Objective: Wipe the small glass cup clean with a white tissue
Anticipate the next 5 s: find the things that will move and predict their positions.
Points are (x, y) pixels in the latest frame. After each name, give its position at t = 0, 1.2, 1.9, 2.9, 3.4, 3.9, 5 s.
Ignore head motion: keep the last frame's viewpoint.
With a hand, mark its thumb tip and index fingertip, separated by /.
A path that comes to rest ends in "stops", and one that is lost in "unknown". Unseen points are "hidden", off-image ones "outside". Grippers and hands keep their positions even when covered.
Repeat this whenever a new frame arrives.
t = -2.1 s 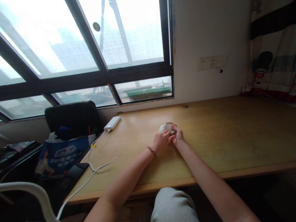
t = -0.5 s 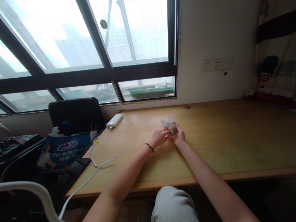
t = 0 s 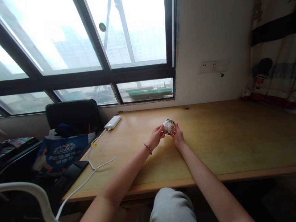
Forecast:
white tissue: (167, 126) (164, 127) (158, 125) (161, 128) (160, 129) (162, 127) (167, 129)
left hand: (164, 126)/(166, 129) (162, 127)/(163, 125) (165, 131)/(168, 127) (165, 132)/(168, 129) (166, 134)/(170, 128) (167, 135)/(171, 130) (164, 132)/(166, 128)
right hand: (177, 124)/(172, 126) (178, 123)/(175, 128) (173, 125)/(172, 132) (180, 123)/(177, 129) unknown

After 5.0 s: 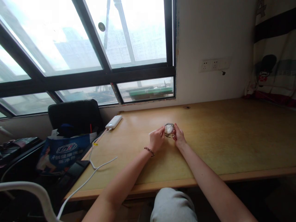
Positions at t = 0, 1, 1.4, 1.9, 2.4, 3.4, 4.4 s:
white tissue: (168, 129) (162, 126) (165, 127) (164, 129) (164, 125) (161, 134) (166, 137)
left hand: (165, 131)/(167, 127) (166, 133)/(170, 129) (169, 137)/(174, 133) (162, 128)/(164, 124) (162, 128)/(164, 125) (160, 126)/(162, 129) (167, 131)/(168, 132)
right hand: (175, 124)/(174, 130) (177, 124)/(175, 129) (176, 124)/(175, 130) (167, 128)/(169, 131) (165, 130)/(167, 130) (171, 126)/(168, 127) unknown

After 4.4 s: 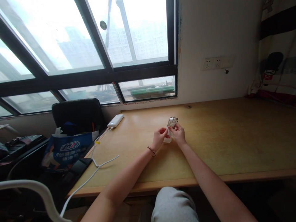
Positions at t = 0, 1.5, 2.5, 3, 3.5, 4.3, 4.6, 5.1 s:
small glass cup: hidden (170, 122) (206, 112) (208, 112) (211, 112) stops
white tissue: (167, 136) (167, 136) (168, 137) (168, 137) (167, 135) (171, 131) (170, 133) (169, 133)
left hand: (169, 130)/(169, 131) (167, 130)/(168, 134) (169, 131)/(169, 137) (169, 131)/(169, 137) (167, 129)/(168, 134) (166, 130)/(167, 129) (166, 130)/(167, 129) (170, 135)/(169, 129)

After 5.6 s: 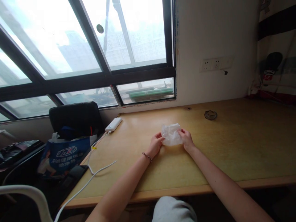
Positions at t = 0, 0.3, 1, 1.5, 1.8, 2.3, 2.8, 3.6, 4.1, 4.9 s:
white tissue: (172, 134) (169, 136) (170, 139) (169, 136) (168, 136) (165, 132) (168, 132) (170, 133) (172, 134) (172, 132)
left hand: (167, 138)/(167, 133) (168, 138)/(169, 136) (168, 136)/(171, 139) (164, 134)/(167, 134) (163, 134)/(166, 134) (161, 133)/(162, 131) (166, 137)/(165, 129) (163, 137)/(164, 134) (164, 137)/(167, 134) (164, 134)/(165, 129)
right hand: (178, 130)/(177, 131) (177, 129)/(175, 129) (172, 135)/(172, 136) (174, 132)/(174, 135) (174, 132)/(175, 135) (176, 130)/(175, 137) (172, 134)/(170, 132) (178, 133)/(176, 132) (182, 127)/(177, 128) (179, 129)/(180, 126)

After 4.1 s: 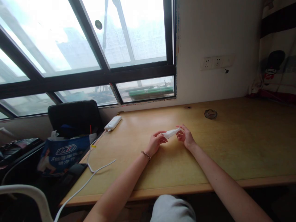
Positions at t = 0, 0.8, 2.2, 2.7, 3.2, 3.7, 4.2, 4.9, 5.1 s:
white tissue: (172, 133) (172, 131) (174, 135) (175, 135) (179, 134) (211, 138) (232, 140) (229, 140) (229, 140)
left hand: (164, 136)/(166, 133) (164, 133)/(165, 128) (166, 135)/(167, 133) (175, 146)/(178, 139) (175, 149)/(179, 143) (175, 148)/(179, 141) (175, 147)/(178, 140) (167, 136)/(168, 130) (167, 135)/(170, 134)
right hand: (182, 126)/(177, 127) (178, 128)/(180, 125) (181, 128)/(181, 127) (178, 133)/(176, 132) (179, 137)/(176, 136) (209, 143)/(206, 144) (219, 140)/(214, 137) (161, 137)/(159, 132) (162, 136)/(159, 133)

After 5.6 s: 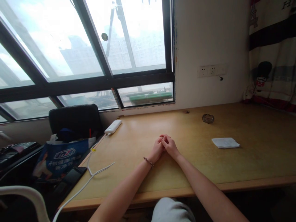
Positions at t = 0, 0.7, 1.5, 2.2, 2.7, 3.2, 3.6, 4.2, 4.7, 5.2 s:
white tissue: (225, 143) (225, 143) (225, 143) (225, 143) (225, 143) (225, 143) (225, 143) (225, 143) (213, 136) (166, 137)
left hand: (166, 137)/(170, 138) (165, 136)/(168, 134) (165, 136)/(169, 136) (165, 137)/(169, 136) (165, 137)/(169, 136) (165, 137)/(169, 136) (165, 137)/(169, 136) (167, 143)/(166, 146) (168, 142)/(164, 148) (165, 140)/(164, 146)
right hand: (161, 139)/(160, 137) (161, 140)/(159, 137) (161, 140)/(159, 137) (161, 140)/(160, 137) (161, 140)/(159, 137) (161, 140)/(159, 137) (161, 140)/(159, 137) (183, 134)/(188, 129) (197, 137)/(204, 134) (167, 138)/(168, 140)

